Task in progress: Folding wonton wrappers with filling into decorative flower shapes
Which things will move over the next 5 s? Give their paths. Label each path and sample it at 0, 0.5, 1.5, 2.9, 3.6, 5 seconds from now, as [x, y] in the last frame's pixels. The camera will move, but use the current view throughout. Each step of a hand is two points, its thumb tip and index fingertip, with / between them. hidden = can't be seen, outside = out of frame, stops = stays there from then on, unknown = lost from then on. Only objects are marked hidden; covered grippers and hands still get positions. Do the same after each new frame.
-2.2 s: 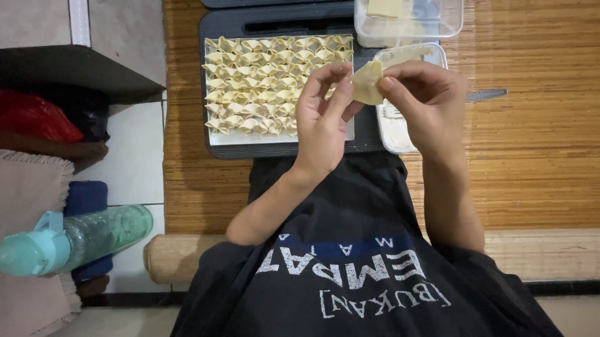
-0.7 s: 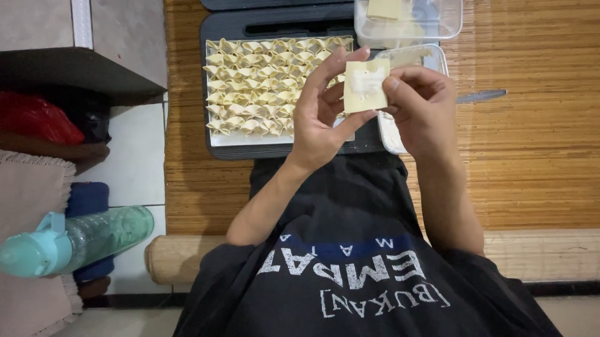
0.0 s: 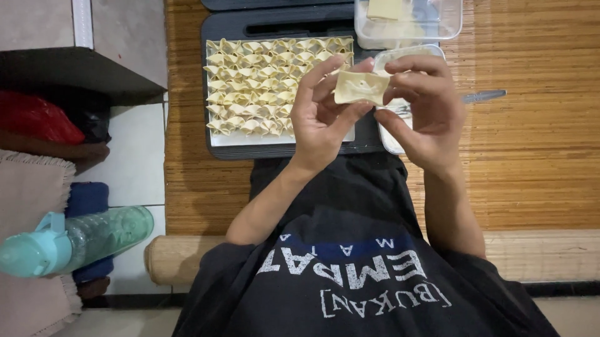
wonton wrapper with filling: [362, 88] [360, 91] [359, 91] [359, 112] [365, 120] [366, 104]
left hand: [370, 112]/[340, 61] [369, 108]/[345, 70] [361, 105]/[350, 77] [366, 119]/[339, 83] [373, 126]/[351, 99] [368, 115]/[363, 89]
right hand: [376, 117]/[398, 81] [372, 104]/[385, 90] [370, 102]/[384, 90] [372, 118]/[384, 109] [367, 126]/[379, 114] [370, 105]/[382, 76]

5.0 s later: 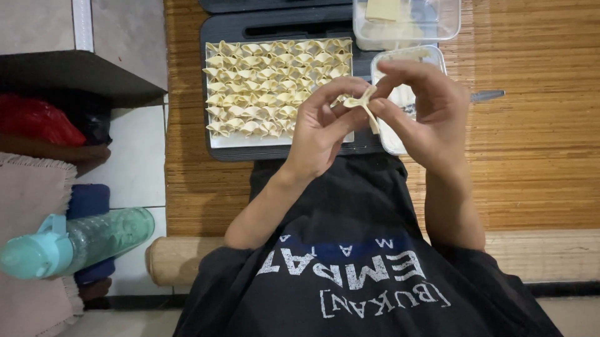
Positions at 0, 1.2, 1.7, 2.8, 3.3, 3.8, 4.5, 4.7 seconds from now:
wonton wrapper with filling: [363, 103] [360, 105] [361, 113] [362, 105] [363, 108] [368, 109] [377, 120] [377, 123]
left hand: [366, 114]/[360, 88] [345, 110]/[346, 105] [348, 112]/[363, 97] [342, 108]/[355, 99] [349, 107]/[359, 96] [358, 109]/[363, 95] [372, 122]/[368, 109] [374, 124]/[368, 111]
right hand: [367, 103]/[379, 75] [375, 109]/[377, 97] [376, 119]/[379, 97] [394, 115]/[397, 73] [373, 117]/[381, 106] [365, 117]/[378, 101] [375, 110]/[374, 105] [374, 115]/[374, 112]

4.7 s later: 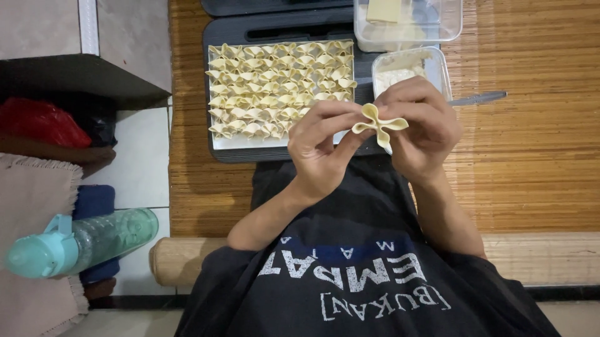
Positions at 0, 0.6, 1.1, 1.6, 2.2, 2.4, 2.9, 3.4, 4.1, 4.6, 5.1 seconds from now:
wonton wrapper with filling: [378, 124] [368, 110] [374, 122] [376, 122] [369, 114] [371, 129] [378, 133] [371, 113] [372, 127] [348, 96] [340, 115]
left hand: [375, 126]/[369, 113] [364, 116]/[356, 105] [374, 126]/[369, 111] [374, 122]/[371, 114] [361, 128]/[353, 103] [371, 127]/[364, 109] [377, 129]/[372, 121] [360, 121]/[362, 110] [364, 126]/[364, 118] [342, 104]/[336, 93] [293, 111]/[291, 100]
right hand: [375, 117]/[375, 114] [369, 123]/[386, 105] [374, 124]/[380, 114] [376, 122]/[379, 115] [369, 123]/[378, 113] [370, 127]/[377, 117] [374, 129]/[379, 123] [366, 123]/[375, 112] [373, 125]/[373, 118] [346, 127]/[358, 101] [357, 122]/[353, 112]

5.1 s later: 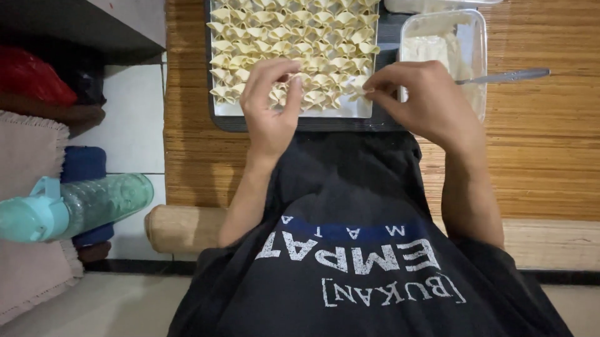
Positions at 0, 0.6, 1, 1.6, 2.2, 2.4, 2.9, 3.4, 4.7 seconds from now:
wonton wrapper with filling: [355, 88] [349, 86] [350, 86] [353, 90] [351, 87] [350, 88] [351, 86] [350, 85] [370, 84]
left hand: [303, 81]/[302, 68] [330, 105]/[337, 91] [331, 101]/[340, 94] [327, 101]/[344, 94] [328, 99]/[343, 90] [328, 99]/[342, 90] [331, 101]/[342, 92] [328, 102]/[339, 90] [347, 106]/[352, 92]
right hand: [374, 97]/[370, 86] [370, 91]/[368, 91] [368, 94]/[368, 91] [365, 102]/[367, 96] [363, 101]/[363, 99] [362, 102]/[363, 98] [360, 101]/[364, 97] [359, 101]/[361, 96] [443, 74]/[447, 54]

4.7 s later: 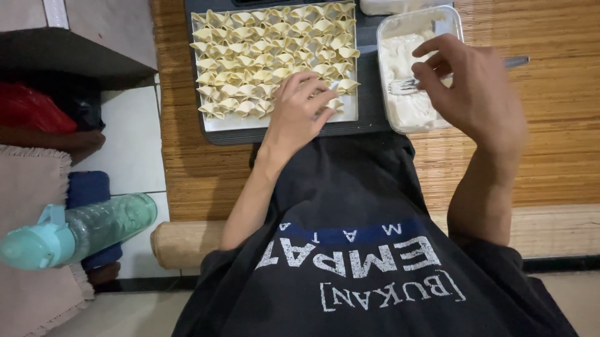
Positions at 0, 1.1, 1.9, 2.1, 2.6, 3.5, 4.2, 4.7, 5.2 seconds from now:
square yellow wonton wrapper: hidden hidden hidden hidden [344, 29] [357, 86] [361, 87] [361, 87] [352, 83]
metal fork: [455, 75] [455, 75] [455, 75] [455, 75] [455, 75] [517, 65] [488, 65] [467, 53] [461, 56]
right hand: [419, 72]/[421, 53] [468, 70]/[474, 49] [509, 63]/[521, 55] [504, 62]/[524, 45] [478, 69]/[481, 58] [546, 52]/[550, 53] [503, 47]/[501, 51] [505, 27]/[487, 44] [514, 34]/[495, 43]

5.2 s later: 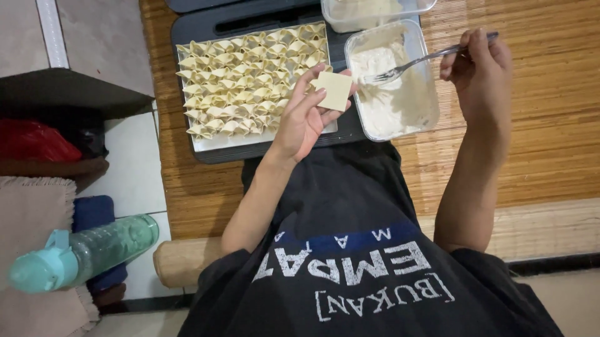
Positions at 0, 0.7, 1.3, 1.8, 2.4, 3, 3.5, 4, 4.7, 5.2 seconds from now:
square yellow wonton wrapper: [333, 91] [351, 80] [365, 74] [363, 73] [358, 75] [365, 82] [363, 81] [359, 80] [346, 69] [340, 68]
metal fork: [429, 57] [495, 35] [456, 59] [457, 59] [456, 58] [436, 65] [432, 67] [433, 65] [433, 65] [421, 60]
left hand: [323, 95]/[325, 63] [339, 87]/[340, 51] [341, 75]/[356, 44] [343, 78]/[356, 48] [337, 79]/[348, 45] [343, 87]/[355, 48] [344, 86]/[351, 42] [339, 85]/[344, 41] [332, 82]/[322, 34] [322, 78]/[320, 33]
right hand: [482, 32]/[466, 42] [574, 25]/[551, 29] [527, 42]/[502, 41] [525, 44]/[502, 41] [528, 56]/[515, 55] [494, 55]/[490, 57] [487, 59]/[486, 65] [493, 56]/[492, 60] [497, 59]/[494, 63] [480, 55]/[476, 55]

